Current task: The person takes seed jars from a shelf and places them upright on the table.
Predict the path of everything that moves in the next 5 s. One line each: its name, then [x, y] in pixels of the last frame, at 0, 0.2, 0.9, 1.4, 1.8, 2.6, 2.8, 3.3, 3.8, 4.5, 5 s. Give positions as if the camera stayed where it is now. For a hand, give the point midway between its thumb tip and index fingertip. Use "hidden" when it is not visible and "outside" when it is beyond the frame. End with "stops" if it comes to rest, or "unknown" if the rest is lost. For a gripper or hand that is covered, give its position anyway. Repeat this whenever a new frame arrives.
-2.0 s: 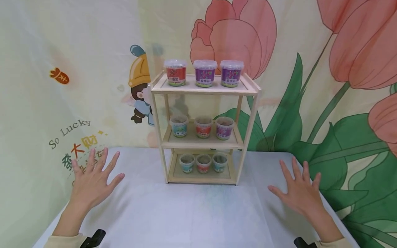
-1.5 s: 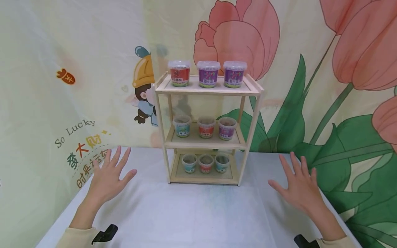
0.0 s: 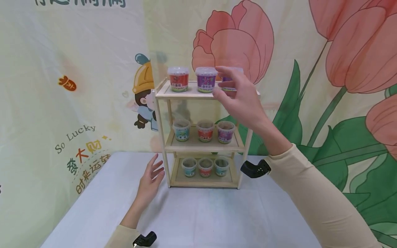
red-label seed jar: [179, 79] [179, 79] [179, 79] [178, 79] [178, 79] [177, 80] [177, 80] [176, 81] [175, 80] [181, 83] [190, 104]
right hand: [213, 80] [196, 75] [179, 75] [174, 73] [173, 72] [172, 78] [172, 78] [171, 78] [169, 77] [177, 82] [186, 105]

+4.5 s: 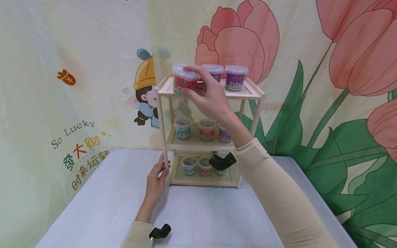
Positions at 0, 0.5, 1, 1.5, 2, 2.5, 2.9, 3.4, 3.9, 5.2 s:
red-label seed jar: [185, 81] [194, 102] [197, 132] [195, 152] [192, 164] [188, 172] [186, 176] [183, 181] [180, 186] [177, 191]
right hand: [181, 79] [190, 103] [194, 135] [191, 156] [189, 168] [185, 176] [182, 180] [180, 184] [176, 189] [174, 193]

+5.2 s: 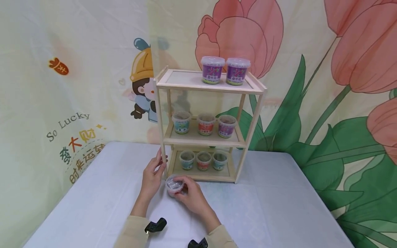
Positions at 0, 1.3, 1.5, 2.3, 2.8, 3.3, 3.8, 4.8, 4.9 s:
right hand: [172, 188] [193, 142] [203, 120] [216, 70] [209, 66] [206, 68] stops

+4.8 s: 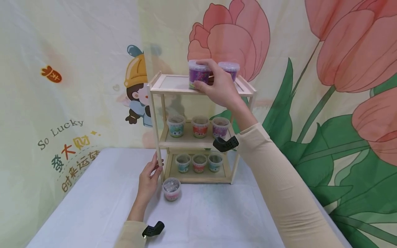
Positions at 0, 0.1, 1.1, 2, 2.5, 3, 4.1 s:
purple-label seed jar: [200, 74] [200, 74] [205, 77] [208, 100] [208, 119] [205, 136] [197, 164]
right hand: [195, 72] [195, 72] [200, 76] [204, 99] [204, 120] [201, 139] [193, 166]

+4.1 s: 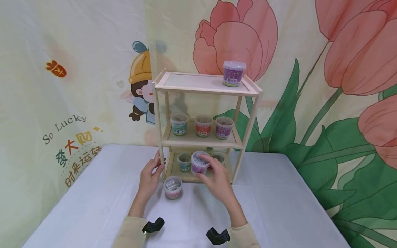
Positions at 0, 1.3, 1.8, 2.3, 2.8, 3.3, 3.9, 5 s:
purple-label seed jar: [200, 163] [195, 180] [193, 185] stops
right hand: [196, 165] [191, 183] [188, 188] [188, 189] [190, 191] [197, 188] [205, 155] [233, 61]

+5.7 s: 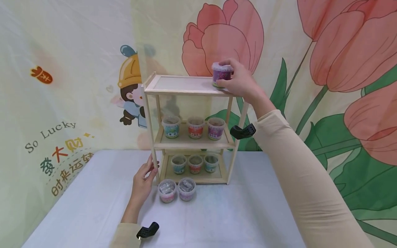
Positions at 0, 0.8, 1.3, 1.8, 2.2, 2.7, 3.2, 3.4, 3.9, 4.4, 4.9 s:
purple-label seed jar: [222, 75] [226, 68] [230, 76] [226, 101] [222, 125] [218, 145] [215, 162] [214, 167] [211, 175] [208, 182] [206, 185]
right hand: [217, 72] [222, 66] [225, 74] [223, 99] [218, 124] [214, 148] [211, 165] [211, 170] [208, 179] [205, 184] [203, 188]

